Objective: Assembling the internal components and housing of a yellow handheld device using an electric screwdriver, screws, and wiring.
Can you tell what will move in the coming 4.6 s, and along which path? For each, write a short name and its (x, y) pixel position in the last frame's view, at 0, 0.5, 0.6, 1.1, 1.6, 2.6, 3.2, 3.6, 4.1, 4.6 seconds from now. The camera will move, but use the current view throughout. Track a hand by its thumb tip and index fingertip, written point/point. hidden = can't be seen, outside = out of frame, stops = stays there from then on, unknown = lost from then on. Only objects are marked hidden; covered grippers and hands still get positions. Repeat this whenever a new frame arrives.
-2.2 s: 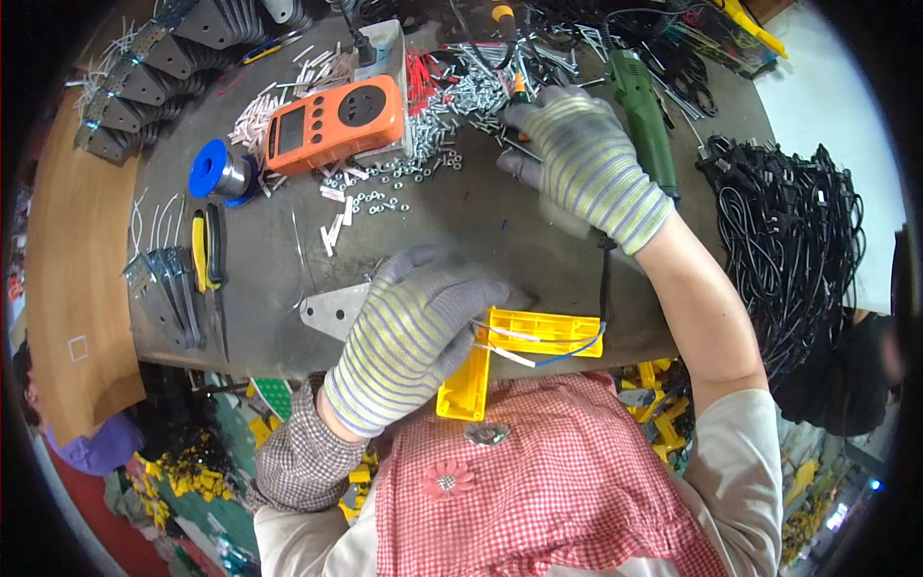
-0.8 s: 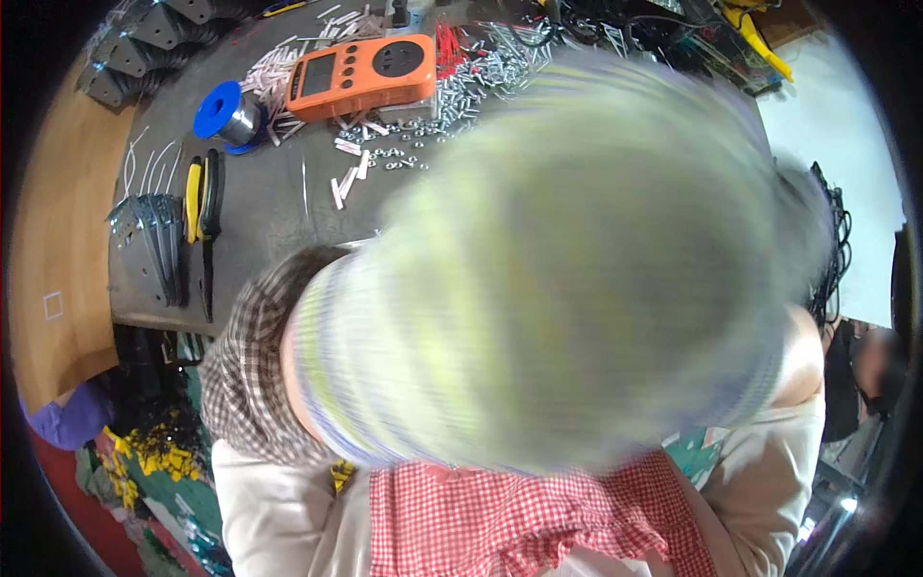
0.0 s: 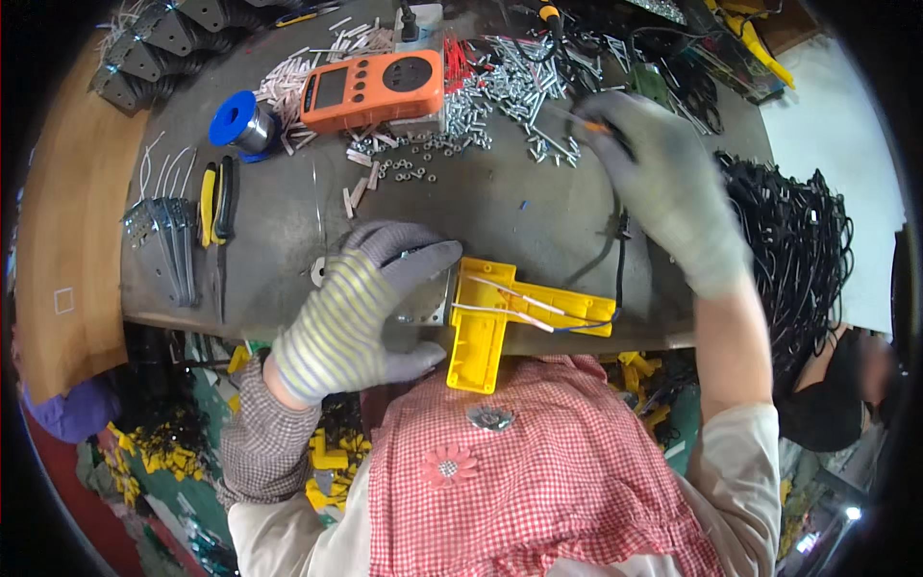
small green and orange screwdriver: (597, 128) (570, 122) stops
yellow housing half with wiring channel: (502, 304) (507, 248) (488, 242) (477, 253) (460, 252) (441, 247) (463, 269) stops
perforated metal heating plate: (411, 296) (341, 272) (341, 272) (324, 275) (316, 274) (325, 278) (327, 280) (322, 277) (323, 282) (327, 283)
black power cord: (622, 252) (608, 240) (614, 234) (623, 161) (615, 193) (622, 198) stops
yellow plastic housing half: (759, 50) (759, 50) (759, 50) (759, 50) (759, 50) (759, 50) (767, 42) (779, 88) (759, 130) (759, 130)
yellow plastic housing cover: hidden hidden hidden hidden hidden hidden outside outside outside (755, 45)
left hand: (442, 342)/(459, 245) (504, 319)/(526, 249) (537, 318)/(552, 260) (451, 271)/(455, 255) (454, 300)/(453, 278) (460, 348)/(445, 320) (439, 336)/(445, 306) (448, 331)/(453, 307) (444, 337)/(451, 313) (438, 339)/(441, 318)
right hand: (602, 140)/(598, 114) (621, 236)/(612, 216) (616, 248)/(617, 221) (582, 252)/(584, 240) (506, 280)/(494, 260) (466, 289)/(461, 273) (770, 61)/(779, 59) (788, 130)/(798, 127) (720, 0)/(718, 1) (781, 61)/(782, 60)

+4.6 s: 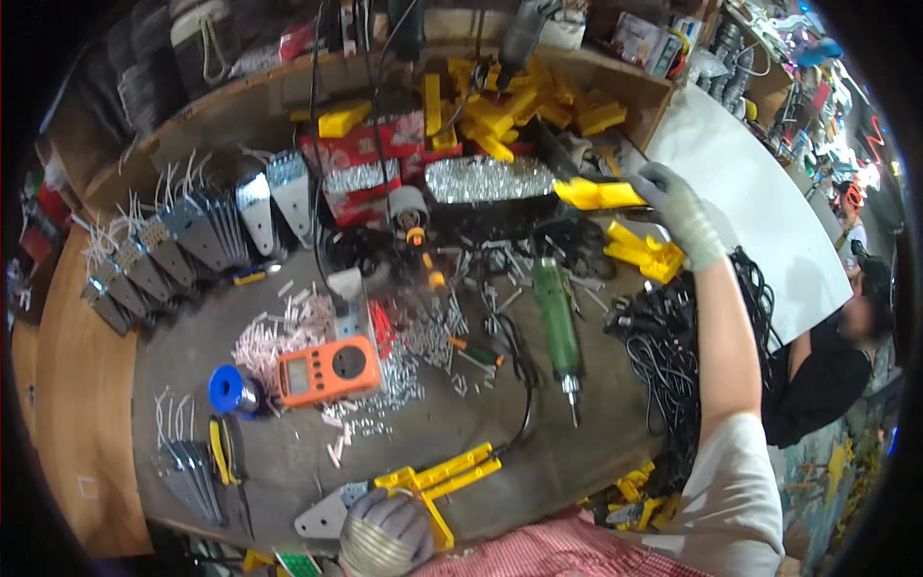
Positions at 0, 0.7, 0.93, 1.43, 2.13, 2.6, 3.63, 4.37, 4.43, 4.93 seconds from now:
yellow housing half with wiring channel: (425, 482) (429, 480) (430, 478) (454, 465) (427, 531) (431, 524) (461, 514) (465, 516) (465, 516) (462, 505)
perforated metal heating plate: (330, 512) (331, 513) (328, 512) (331, 511) (331, 511) (323, 509) (349, 505) (390, 513) stops
yellow plastic housing cover: (597, 193) (602, 397) (609, 410) (607, 429) (454, 506) (412, 507) (453, 485) stops
handful of silver screws: hidden hidden hidden hidden hidden hidden (433, 339) (468, 383) (503, 393) (467, 493)
left hand: (425, 537)/(422, 524) (427, 530)/(426, 516) (431, 522)/(428, 505) (446, 491)/(465, 468) (402, 482)/(401, 463) (439, 547)/(422, 477) (471, 557)/(461, 476) (444, 438)/(463, 430) (435, 442)/(450, 428) (452, 455)/(463, 438)
right hand: (626, 182)/(628, 175) (613, 404)/(626, 359) (633, 422)/(643, 385) (634, 432)/(637, 387) (458, 471)/(438, 447) (446, 494)/(443, 466) (460, 353)/(454, 349) (464, 390)/(457, 397) (489, 407)/(482, 402) (485, 500)/(475, 485)

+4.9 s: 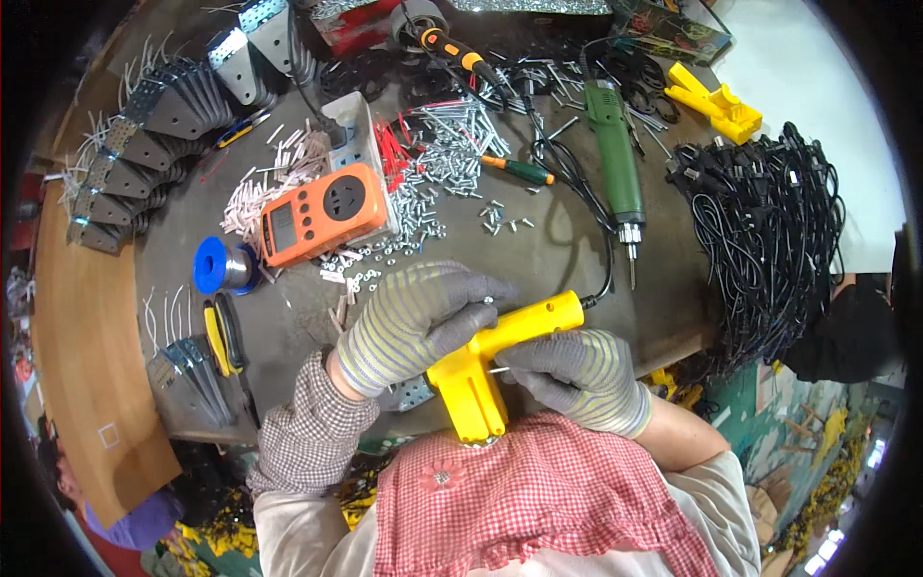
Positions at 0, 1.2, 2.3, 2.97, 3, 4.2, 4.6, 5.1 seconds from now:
yellow housing half with wiring channel: (492, 387) (492, 417) stops
perforated metal heating plate: (404, 394) (397, 412) stops
left hand: (483, 316)/(499, 293) (488, 330)/(499, 303) (469, 272)/(482, 238) (443, 326)/(446, 306) (442, 337)/(445, 319) (419, 219)/(420, 215) (417, 247)/(413, 232) (465, 448)/(455, 445)
right hand: (521, 380)/(510, 359) (531, 278)/(526, 268) (532, 219)/(514, 193) (583, 346)/(566, 343) (582, 346)/(566, 344) (550, 384)/(542, 366) (525, 451)/(515, 442) (509, 229)/(476, 221)

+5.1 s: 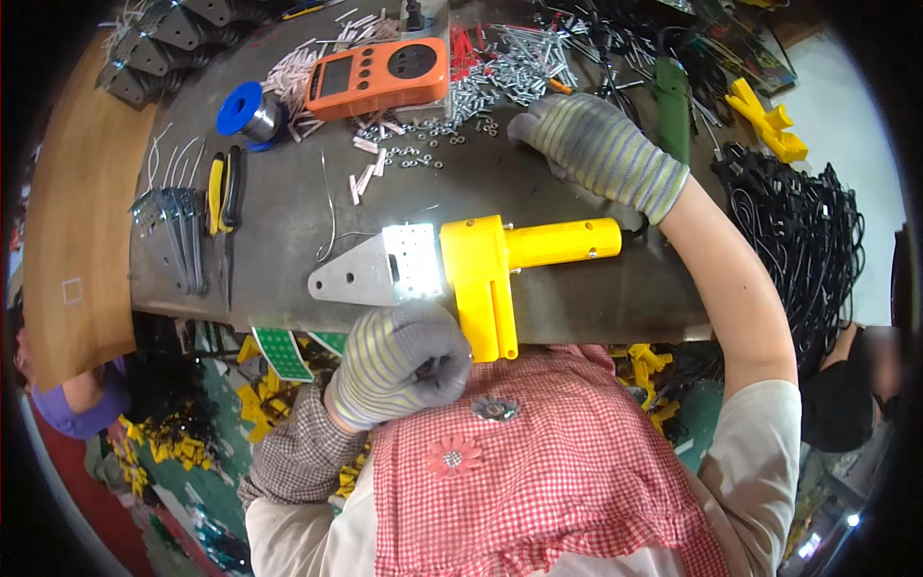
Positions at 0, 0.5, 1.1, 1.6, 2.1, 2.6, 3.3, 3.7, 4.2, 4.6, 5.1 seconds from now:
yellow housing half with wiring channel: (506, 310) (506, 310) (515, 343) (510, 345) (514, 349) (514, 347) (511, 345) (501, 346) (504, 316) (509, 316) (495, 348)
perforated metal heating plate: (378, 268) (378, 268) (387, 249) (381, 250) (381, 249) (378, 253) (376, 254) (368, 260) (347, 266) (346, 266) (362, 269)
yellow plastic housing cover: (493, 257) (493, 257) (587, 242) (588, 247) (591, 248) (590, 249) (582, 253) (581, 246) (512, 259) (507, 262) (567, 246)
green electric screwdriver: (672, 115) (672, 115) (664, 114) (813, 190) (763, 207) (779, 177) (783, 174) (734, 133) (700, 178) stops
left hand: (458, 365)/(449, 355) (507, 306)/(512, 279) (571, 270)/(589, 218) (585, 271)/(577, 226) (579, 264)/(565, 241) (582, 275)/(570, 243) (571, 275)/(565, 235) (566, 275)/(573, 222) (476, 363)/(507, 221) (478, 366)/(507, 221) (561, 268)/(562, 168)
right hand: (556, 154)/(526, 136) (599, 208)/(590, 168) (655, 135)/(685, 106) (772, 255)/(733, 111) (594, 254)/(613, 136) (684, 245)/(680, 134) (743, 204)/(712, 142) (735, 163)/(736, 121) (603, 173)/(598, 155) (549, 179)/(559, 187) (652, 194)/(657, 146)

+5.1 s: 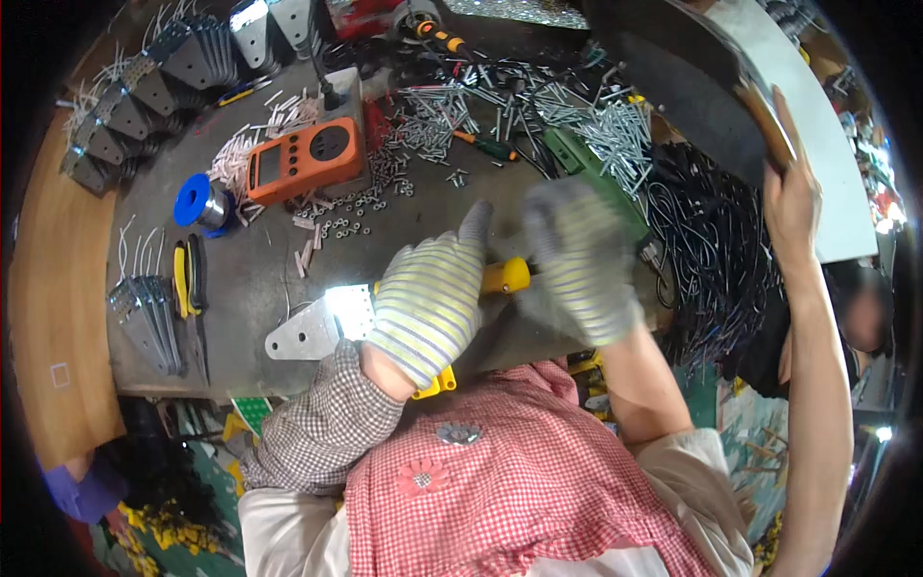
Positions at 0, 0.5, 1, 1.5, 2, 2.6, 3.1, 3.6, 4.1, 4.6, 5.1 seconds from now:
yellow housing half with wiring channel: (447, 378) (458, 381) (466, 381) hidden hidden (489, 322) (492, 334) (495, 348) (498, 364) (483, 329) (482, 336)
perforated metal heating plate: (322, 325) (330, 318) (331, 320) (331, 320) (331, 319) (350, 288) (357, 292) (362, 289) (364, 320) (322, 344) (319, 339)
yellow plastic housing cover: (498, 278) (516, 275) (518, 277) (519, 280) (517, 274) (527, 224) (529, 219) (529, 215) (533, 266) (458, 314) (459, 317)
green electric screwdriver: (594, 176) (594, 156) (637, 171) (656, 199) (675, 225) (614, 369) (566, 378) (510, 408) (602, 563) (501, 167) (435, 176)
left hand: (496, 299)/(482, 211) (512, 297)/(503, 259) (511, 297)/(494, 274) (510, 301)/(486, 280) (507, 308)/(490, 277) (511, 241)/(497, 222) (506, 220)/(501, 215) (512, 228)/(499, 218) (506, 269)/(500, 222) (439, 342)/(424, 272) (436, 343)/(427, 270)
right hand: (572, 216)/(567, 171) (605, 202)/(615, 156) (587, 216)/(566, 139) (534, 248)/(541, 185) (595, 259)/(588, 201) (576, 458)/(544, 313) (484, 416)/(493, 319) (423, 448)/(436, 361) (603, 562)/(499, 453) (407, 290)/(396, 196) (394, 286)/(374, 196)

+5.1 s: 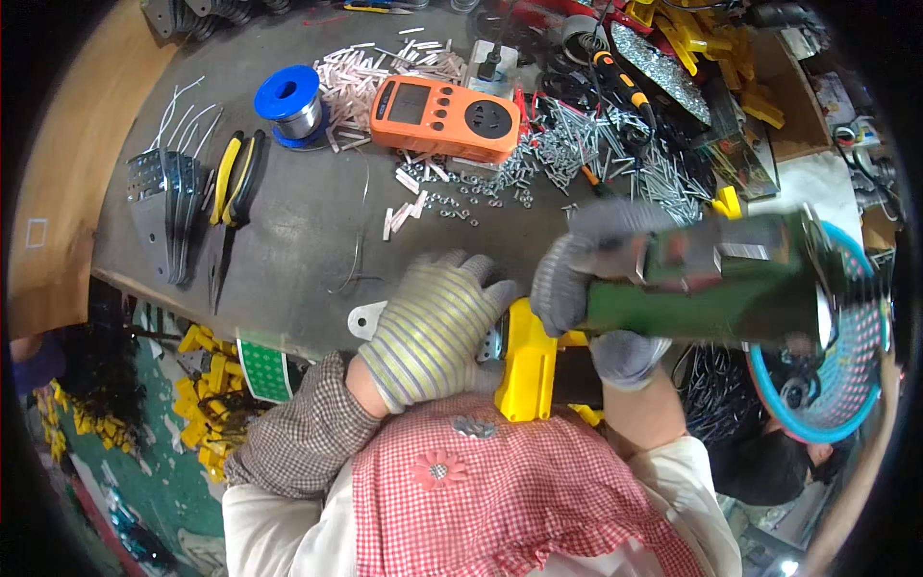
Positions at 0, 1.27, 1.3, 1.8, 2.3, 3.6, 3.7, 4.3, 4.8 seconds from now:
perforated metal heating plate: (371, 319) (466, 334) (467, 333) (468, 334) (468, 333) (464, 331) (465, 332) (457, 342) (461, 342)
yellow plastic housing cover: (529, 348) (526, 342) (526, 341) (526, 339) (526, 339) (523, 336) stops
green electric screwdriver: (699, 286) (679, 320) (682, 319) (669, 312) (673, 316) (655, 310) (657, 310) (661, 304) (661, 303)
left hand: (495, 364)/(515, 291) (455, 330)/(453, 316) (456, 330)/(453, 315) (462, 334)/(456, 316) (461, 333)/(455, 314) (459, 329)/(457, 318) (463, 331)/(460, 317) (455, 333)/(463, 305) (462, 333)/(469, 305)
right hand: (607, 350)/(573, 232) (753, 321)/(734, 281) (754, 321)/(735, 282) (739, 311)/(716, 276) (739, 311)/(721, 280) (703, 296)/(696, 278) (707, 297)/(699, 277) (711, 292)/(706, 264) (708, 290)/(703, 262)

